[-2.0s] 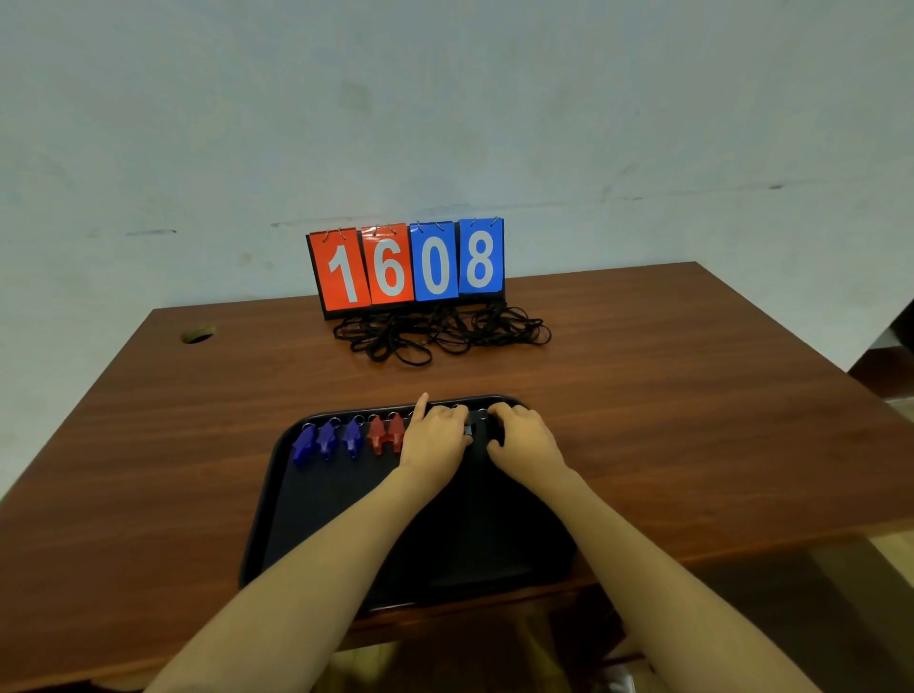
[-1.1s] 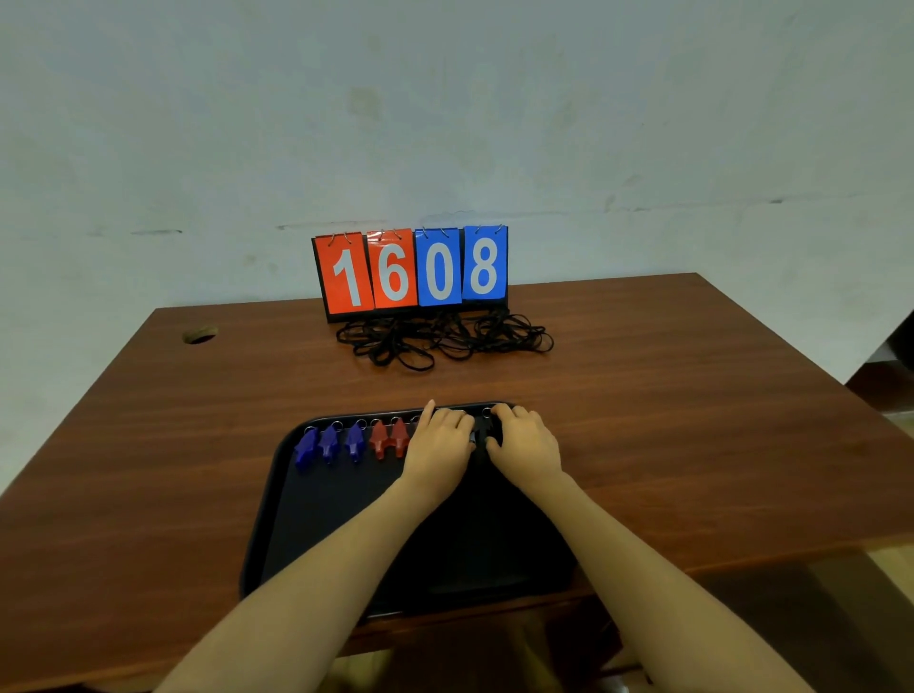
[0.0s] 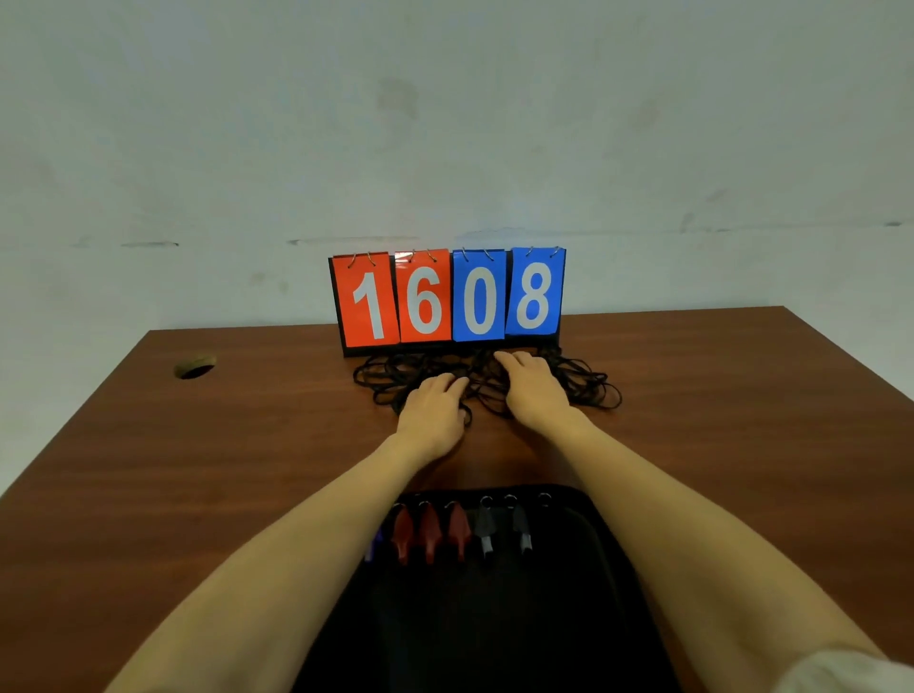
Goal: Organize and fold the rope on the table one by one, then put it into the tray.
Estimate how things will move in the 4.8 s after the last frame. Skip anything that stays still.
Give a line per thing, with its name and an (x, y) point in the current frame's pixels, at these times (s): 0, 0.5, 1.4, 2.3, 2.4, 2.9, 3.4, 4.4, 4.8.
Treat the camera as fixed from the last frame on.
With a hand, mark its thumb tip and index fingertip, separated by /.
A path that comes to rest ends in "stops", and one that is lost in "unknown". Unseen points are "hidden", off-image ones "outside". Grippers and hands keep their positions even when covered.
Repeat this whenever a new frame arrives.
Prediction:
black lanyard cord: hidden (518, 378) (541, 211) (455, 318) (429, 343) (432, 403) (440, 526) outside outside
left hand: (461, 406)/(462, 371) (456, 413)/(456, 392) (578, 211)/(565, 187) (520, 213)/(495, 242) (511, 229)/(491, 259) (357, 415)/(349, 431) (299, 549)/(317, 515) outside outside/(301, 688)
right hand: (516, 383)/(500, 348) (520, 369)/(512, 361) (602, 64)/(562, 74) (521, 290)/(569, 299) (530, 329)/(545, 318) (657, 377)/(639, 385) (686, 514)/(665, 523) (685, 682)/outside (663, 683)/(642, 654)

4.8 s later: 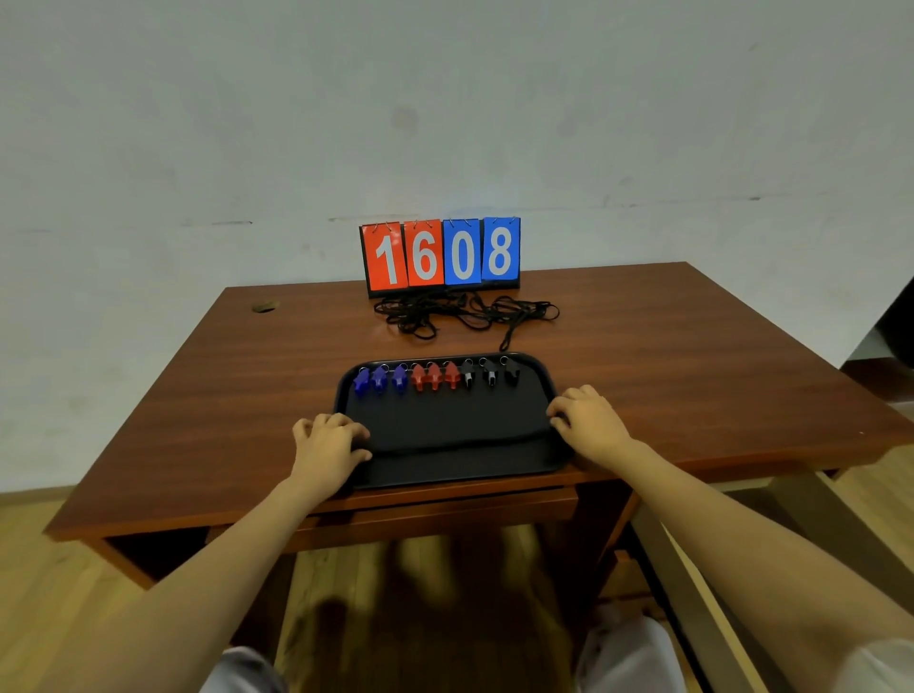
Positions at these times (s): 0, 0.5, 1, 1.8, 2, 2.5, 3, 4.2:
black lanyard cord: hidden hidden hidden hidden (508, 323) (508, 323) (513, 318) (489, 266)
left hand: (368, 444)/(368, 430) (352, 436)/(355, 430) (366, 442)/(368, 435) (355, 439)/(360, 438) (373, 457)/(368, 448) (479, 374)/(473, 367) (515, 328)/(500, 327) (426, 263)/(426, 262)
right hand: (556, 413)/(550, 410) (562, 420)/(552, 419) (545, 425)/(534, 419) (560, 421)/(552, 420) (558, 419)/(551, 411) (537, 356)/(528, 346) (527, 327)/(510, 312) (580, 266)/(566, 258)

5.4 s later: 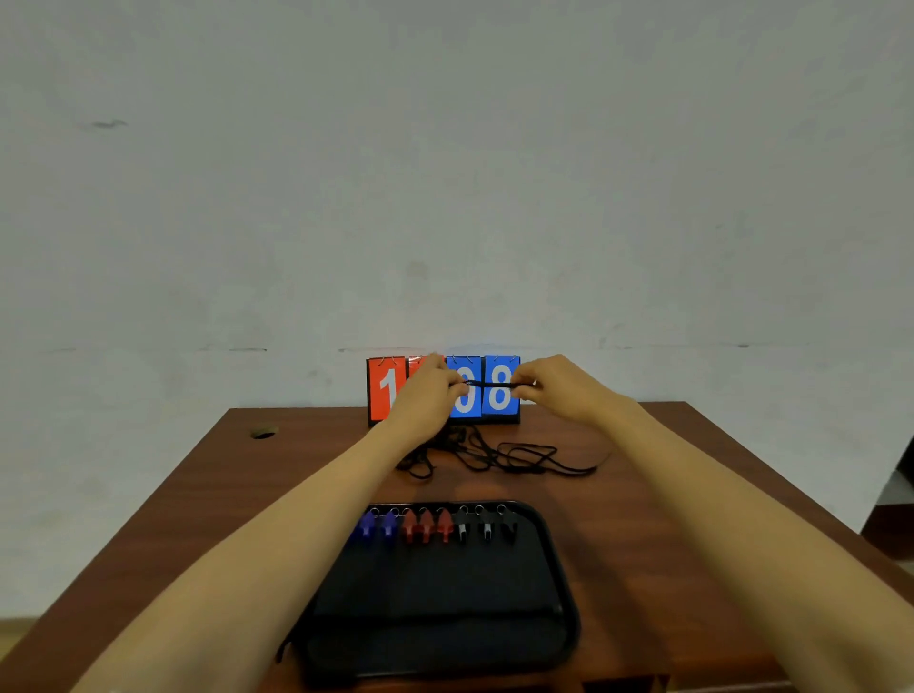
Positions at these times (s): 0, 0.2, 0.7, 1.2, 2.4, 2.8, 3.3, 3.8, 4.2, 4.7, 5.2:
black lanyard cord: (483, 384) (468, 402) (436, 479) (431, 576) (433, 605) stops
black lanyard cord: (531, 459) (531, 459) (531, 459) (531, 459) (531, 459) (531, 459) (531, 459) (555, 463) (559, 464) (512, 374) (450, 367)
left hand: (461, 378)/(463, 384) (424, 396)/(421, 406) (342, 483)/(343, 478) (323, 578)/(318, 590) (349, 620)/(347, 591) (390, 607)/(391, 572) (468, 477)/(466, 466) (541, 466)/(545, 448) (558, 460)/(553, 465) (477, 373)/(473, 382) (372, 372)/(382, 370)
right hand: (518, 388)/(520, 394) (524, 400)/(520, 400) (541, 476)/(554, 483) (559, 568)/(565, 573) (542, 604)/(538, 583) (536, 595)/(533, 574) (530, 469)/(527, 456) (585, 471)/(583, 462) (574, 458)/(572, 459) (581, 362)/(578, 365) (566, 358)/(549, 355)

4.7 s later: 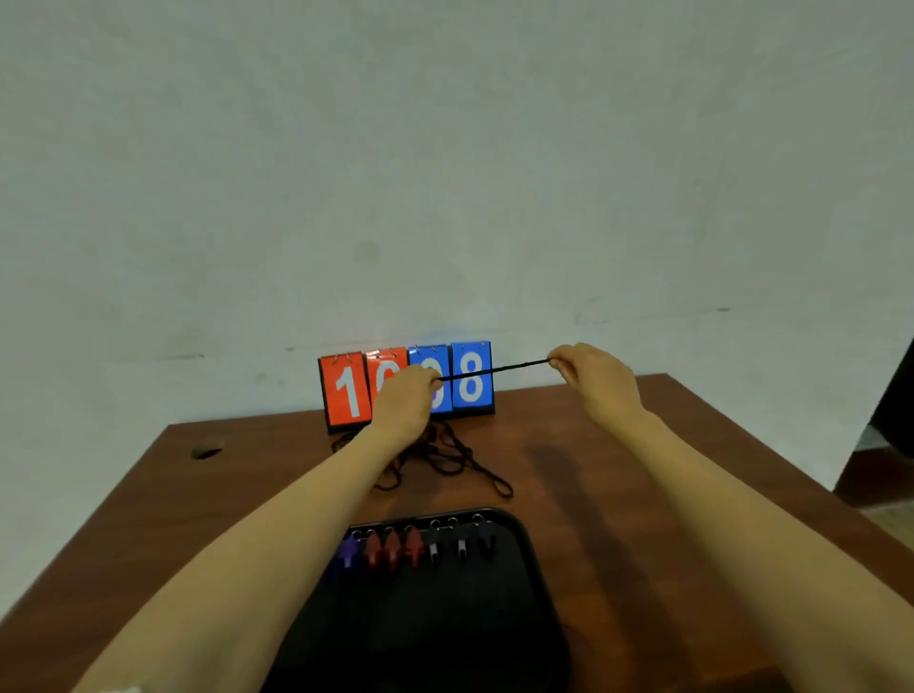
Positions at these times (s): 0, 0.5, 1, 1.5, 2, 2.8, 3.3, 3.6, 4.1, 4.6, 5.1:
black lanyard cord: (478, 373) (397, 380) (377, 534) (389, 623) (399, 653) (400, 651) (402, 643) stops
tangled bunch of black cords: (428, 450) (428, 450) (428, 450) (428, 450) (428, 450) (428, 450) (428, 450) (428, 450) (428, 450) (384, 446) (410, 466)
left hand: (437, 376)/(434, 385) (299, 393)/(315, 388) (260, 557)/(258, 560) (248, 640)/(240, 655) (263, 655)/(266, 669) (285, 684)/(297, 638) (399, 618)/(403, 579) (429, 498)/(431, 484) (421, 462)/(425, 446) (411, 476)/(409, 466) (434, 444)/(439, 439)
right hand: (555, 355)/(552, 357) (535, 357)/(516, 353) (538, 483)/(531, 490) (553, 568)/(556, 582) (559, 603)/(563, 607) (543, 631)/(527, 614) (512, 572)/(505, 544) (485, 483)/(482, 468) (445, 447)/(448, 442) (453, 450)/(449, 450) (456, 422)/(448, 424)

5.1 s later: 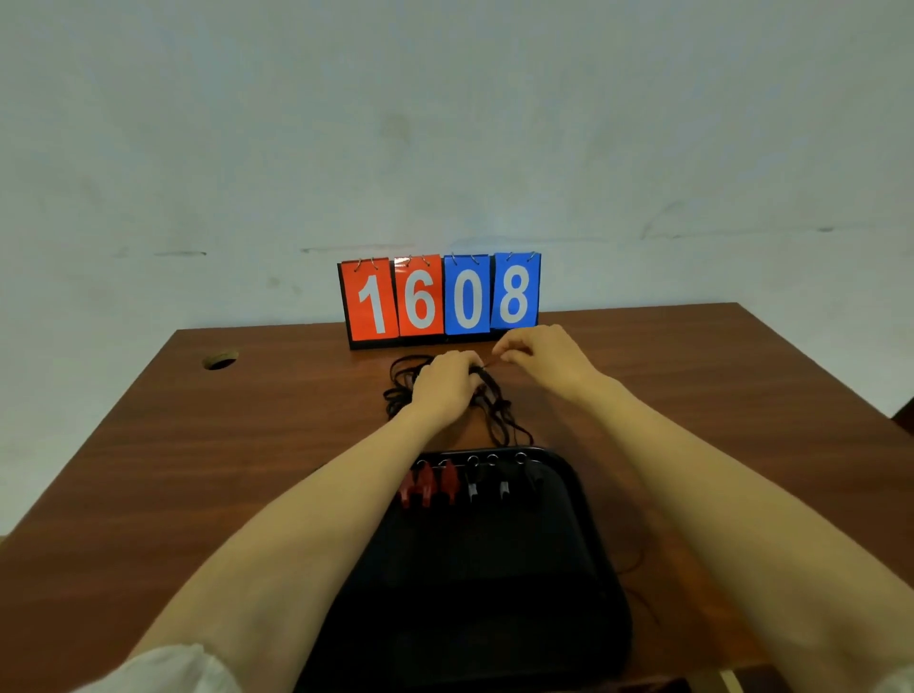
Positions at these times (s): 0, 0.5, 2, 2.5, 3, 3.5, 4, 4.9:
black lanyard cord: (486, 377) (518, 313) (499, 262) (523, 249) (510, 269) (528, 248) (494, 251) (528, 281)
tangled bunch of black cords: (450, 400) (440, 415) stops
left hand: (474, 373)/(480, 367) (536, 324)/(530, 322) (476, 277)/(481, 266) (452, 317)/(438, 294) (395, 325)/(391, 332) (516, 347)/(512, 327) (491, 306)/(486, 306) (532, 310)/(524, 304)
right hand: (504, 350)/(493, 352) (558, 256)/(533, 267) (525, 265)/(501, 278) (599, 220)/(563, 229) (599, 246)/(574, 252) (561, 215)/(532, 225) (530, 263)/(528, 280) (535, 276)/(528, 294)

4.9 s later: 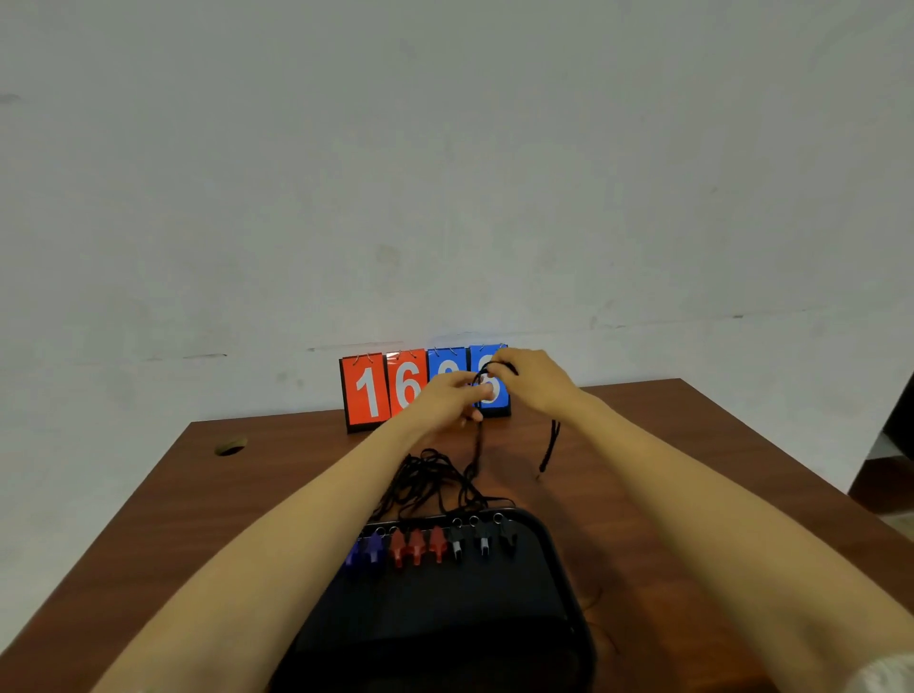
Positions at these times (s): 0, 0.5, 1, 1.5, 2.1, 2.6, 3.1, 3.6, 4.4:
black lanyard cord: (488, 366) (446, 411) (425, 479) (427, 538) (431, 616) (441, 623) (445, 622) (444, 619) (426, 622)
left hand: (491, 386)/(488, 383) (363, 414)/(369, 411) (321, 489)/(324, 486) (304, 568)/(294, 581) (283, 626)/(283, 635) (303, 628)/(303, 640) (310, 636)/(309, 640) (349, 641)/(354, 624) (341, 525)/(342, 523)
right hand: (492, 362)/(490, 375) (519, 410)/(518, 430) (517, 473)/(522, 477) (542, 519)/(545, 526) (562, 588)/(575, 600) (575, 596)/(586, 603) (580, 600)/(588, 604) (555, 607)/(547, 596) (419, 526)/(417, 519)

